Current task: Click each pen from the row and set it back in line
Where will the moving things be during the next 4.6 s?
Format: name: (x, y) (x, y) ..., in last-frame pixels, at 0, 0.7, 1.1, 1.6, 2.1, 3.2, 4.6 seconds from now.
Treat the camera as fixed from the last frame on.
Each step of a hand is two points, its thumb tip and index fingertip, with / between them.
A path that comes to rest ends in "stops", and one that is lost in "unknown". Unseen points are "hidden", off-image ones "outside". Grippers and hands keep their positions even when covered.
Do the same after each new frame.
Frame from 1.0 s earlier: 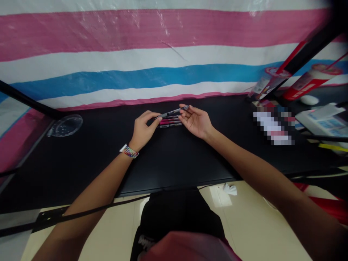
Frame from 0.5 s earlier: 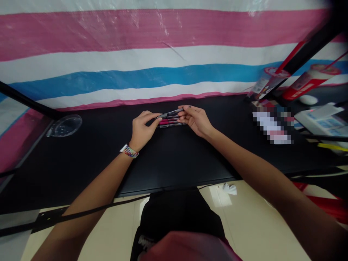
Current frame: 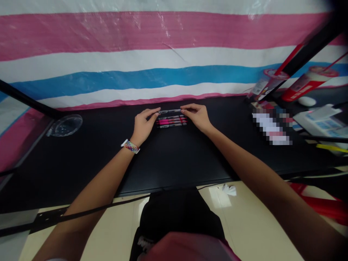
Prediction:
black gel pen: (170, 111) (170, 115) (171, 116) (171, 120) stops
black gel pen: (172, 125) (172, 125) (172, 125) (172, 125) (172, 125) (169, 133) (171, 113)
left hand: (158, 113)/(161, 108) (156, 116)/(160, 114) (155, 116)/(160, 114) (156, 110)/(157, 106) (155, 113)/(159, 111) (158, 114)/(160, 116) (159, 114)/(160, 118)
right hand: (181, 110)/(181, 108) (186, 113)/(178, 112) (186, 113)/(178, 113) (187, 108)/(182, 102) (183, 115)/(177, 107) (174, 131)/(167, 137) (180, 114)/(179, 111)

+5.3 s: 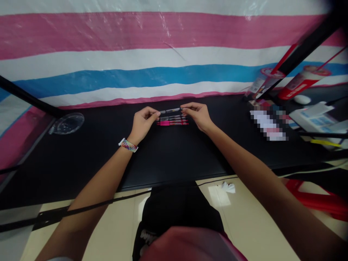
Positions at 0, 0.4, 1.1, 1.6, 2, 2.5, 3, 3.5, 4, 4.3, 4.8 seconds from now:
left hand: (161, 112)/(160, 116) (155, 109)/(155, 113) (151, 109)/(151, 107) (155, 112)/(155, 114) (156, 110)/(157, 120) (157, 113)/(157, 110) (160, 115)/(153, 105) (160, 115)/(159, 113) stops
right hand: (181, 111)/(180, 108) (181, 111)/(181, 109) (189, 105)/(188, 103) (182, 111)/(182, 108) (182, 110)/(181, 106) (180, 111)/(180, 108) (181, 110)/(181, 108) (182, 112)/(182, 110) (188, 107)/(181, 104) (187, 107)/(182, 104) (186, 108)/(184, 104)

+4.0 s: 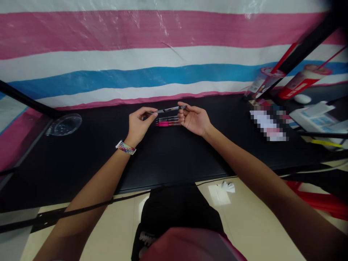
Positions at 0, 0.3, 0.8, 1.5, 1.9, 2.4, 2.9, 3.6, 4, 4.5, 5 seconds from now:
right hand: (186, 106)/(179, 103) (186, 107)/(180, 103) (185, 107)/(183, 104) (187, 107)/(185, 104) (188, 105)/(185, 104) (190, 102)/(183, 102) (186, 104)/(182, 103) (183, 112)/(179, 112) (185, 113)/(179, 114) (181, 112)/(177, 101) (173, 120)/(172, 124)

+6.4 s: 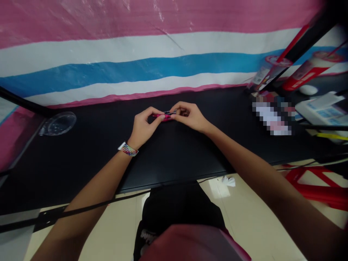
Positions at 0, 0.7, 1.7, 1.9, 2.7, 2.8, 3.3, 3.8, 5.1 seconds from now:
pink gel pen: (165, 116) (167, 108) (166, 104) (165, 103) (165, 108) (165, 108) (165, 109) (168, 109) (171, 105)
left hand: (166, 115)/(164, 116) (160, 109)/(158, 112) (157, 108)/(152, 106) (149, 101)/(150, 114) (158, 113)/(154, 108) (158, 111)/(155, 104) (159, 112)/(152, 98) (158, 111)/(157, 111) (160, 109)/(157, 109)
right hand: (170, 116)/(172, 114) (176, 107)/(175, 103) (178, 103)/(178, 100) (180, 102)/(179, 99) (178, 107)/(176, 105) (177, 107)/(175, 105) (176, 108)/(175, 105) (178, 109)/(176, 106) (186, 98)/(173, 97)

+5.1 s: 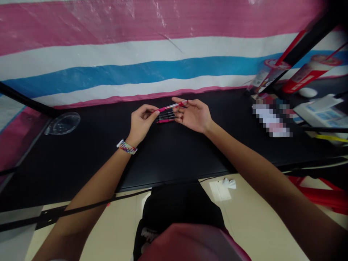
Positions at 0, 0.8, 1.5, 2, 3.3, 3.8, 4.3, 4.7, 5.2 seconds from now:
pink gel pen: (171, 107) (170, 106) (173, 106) (173, 104) (168, 108) (169, 110) (166, 113) stops
left hand: (161, 111)/(158, 111) (161, 112)/(159, 111) (162, 112)/(160, 112) (161, 111)/(158, 111) (156, 112)/(160, 109) (154, 113)/(161, 111) (154, 106)/(155, 96) (156, 110)/(164, 106) (158, 109)/(162, 112)
right hand: (186, 100)/(174, 99) (187, 99)/(175, 99) (187, 99)/(174, 97) (187, 97)/(173, 97) (181, 108)/(177, 109) (186, 111)/(176, 110) (182, 110)/(175, 100) (183, 113)/(175, 104) (177, 119)/(172, 123)

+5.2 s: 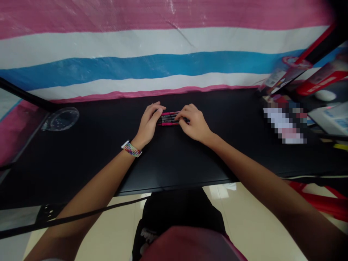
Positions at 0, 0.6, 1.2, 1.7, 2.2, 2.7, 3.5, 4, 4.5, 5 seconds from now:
pink gel pen: (171, 124) (170, 126) (170, 112) (172, 109) (170, 108) (169, 105) (170, 109) (171, 108) (170, 109) (172, 106)
left hand: (163, 108)/(166, 111) (168, 117)/(168, 113) (164, 109)/(163, 113) (161, 105)/(161, 116) (157, 104)/(156, 115) (150, 98)/(147, 117) (154, 103)/(159, 107) (163, 113)/(154, 96) (155, 103)/(160, 110) (160, 109)/(160, 112)
right hand: (182, 119)/(176, 123) (176, 128)/(171, 128) (180, 111)/(180, 109) (183, 107)/(183, 105) (183, 106)/(182, 104) (185, 105)/(186, 101) (183, 109)/(182, 105) (183, 109)/(182, 105) (182, 109)/(181, 105) (185, 107)/(181, 102)

